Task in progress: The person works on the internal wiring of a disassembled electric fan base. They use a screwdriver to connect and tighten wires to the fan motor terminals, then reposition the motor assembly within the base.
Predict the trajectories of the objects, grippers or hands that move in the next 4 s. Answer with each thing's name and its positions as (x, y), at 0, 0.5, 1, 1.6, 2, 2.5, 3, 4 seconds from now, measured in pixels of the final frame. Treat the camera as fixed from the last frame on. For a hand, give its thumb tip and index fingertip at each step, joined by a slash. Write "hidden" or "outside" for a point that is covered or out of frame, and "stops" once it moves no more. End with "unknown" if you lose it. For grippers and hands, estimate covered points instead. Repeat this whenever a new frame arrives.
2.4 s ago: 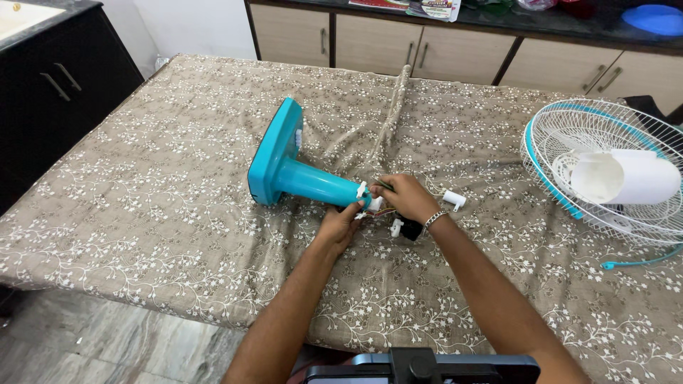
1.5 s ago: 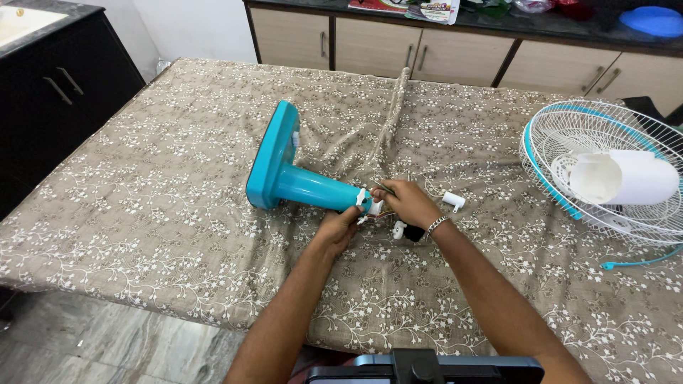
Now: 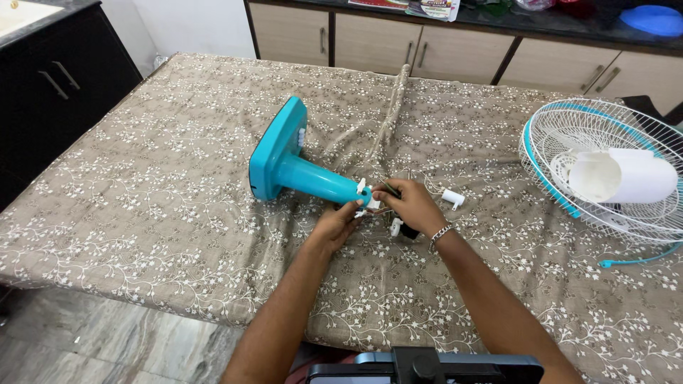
metal and black fan motor: (406, 225) (413, 206) (409, 217) (405, 228) (405, 228) (405, 229) (402, 233) (404, 235)
small green-handled screwdriver: (390, 190) (365, 214) (383, 201) (376, 193) (376, 192) (376, 193) (374, 201) (375, 200)
left hand: (358, 202)/(350, 195) (347, 205)/(356, 212) (341, 218)/(343, 215) (351, 215)/(354, 208) (354, 215)/(357, 207) (351, 209)/(351, 203) stops
right hand: (374, 195)/(374, 191) (361, 220)/(357, 209) (368, 205)/(374, 200) (373, 196)/(370, 184) (373, 196)/(369, 189) (372, 198)/(371, 188) (371, 206)/(367, 193) (370, 206)/(370, 196)

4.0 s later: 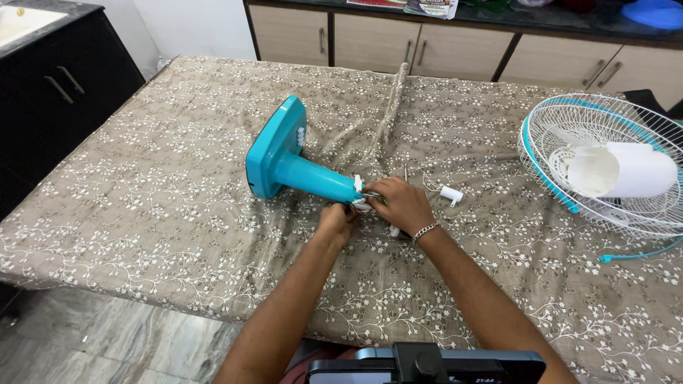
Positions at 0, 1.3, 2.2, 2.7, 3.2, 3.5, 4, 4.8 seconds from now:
metal and black fan motor: (401, 228) (406, 229) hidden hidden (406, 212) (409, 205) stops
small green-handled screwdriver: (372, 194) (374, 211) (374, 203) (376, 201) (404, 190) (464, 186) (455, 204) (371, 221)
left hand: (348, 200)/(353, 199) (351, 215)/(359, 209) (360, 209)/(364, 204) (356, 206)/(362, 203) (354, 201)/(355, 199) (355, 200)/(356, 198) (354, 200)/(359, 201) (349, 197)/(358, 200)
right hand: (367, 200)/(368, 191) (376, 217)/(365, 192) (370, 210)/(368, 188) (373, 212)/(371, 188) (389, 200)/(388, 189) (445, 197)/(448, 193) (451, 220)/(448, 216) (367, 229)/(367, 218)

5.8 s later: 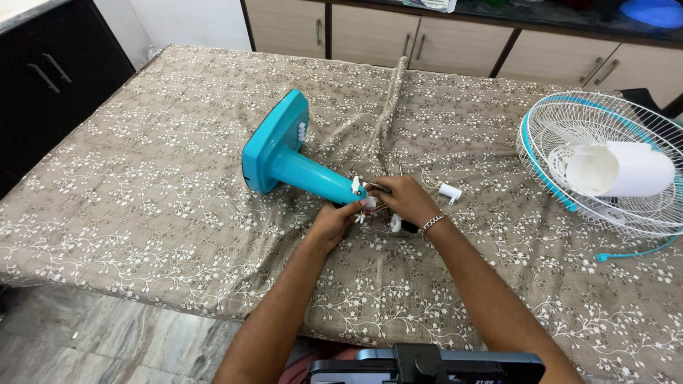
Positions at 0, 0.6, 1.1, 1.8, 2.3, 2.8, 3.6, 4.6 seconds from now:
turquoise fan base: (287, 164) (277, 179) stops
small green-handled screwdriver: (380, 188) (374, 188) stops
left hand: (362, 203)/(355, 196) (358, 206)/(358, 195) (359, 205)/(359, 191) (357, 204)/(357, 195) (357, 205)/(356, 194) (358, 206)/(357, 195) (358, 205)/(359, 195) (346, 197)/(351, 195)
right hand: (373, 195)/(368, 188) (366, 196)/(362, 190) (363, 195)/(361, 191) stops

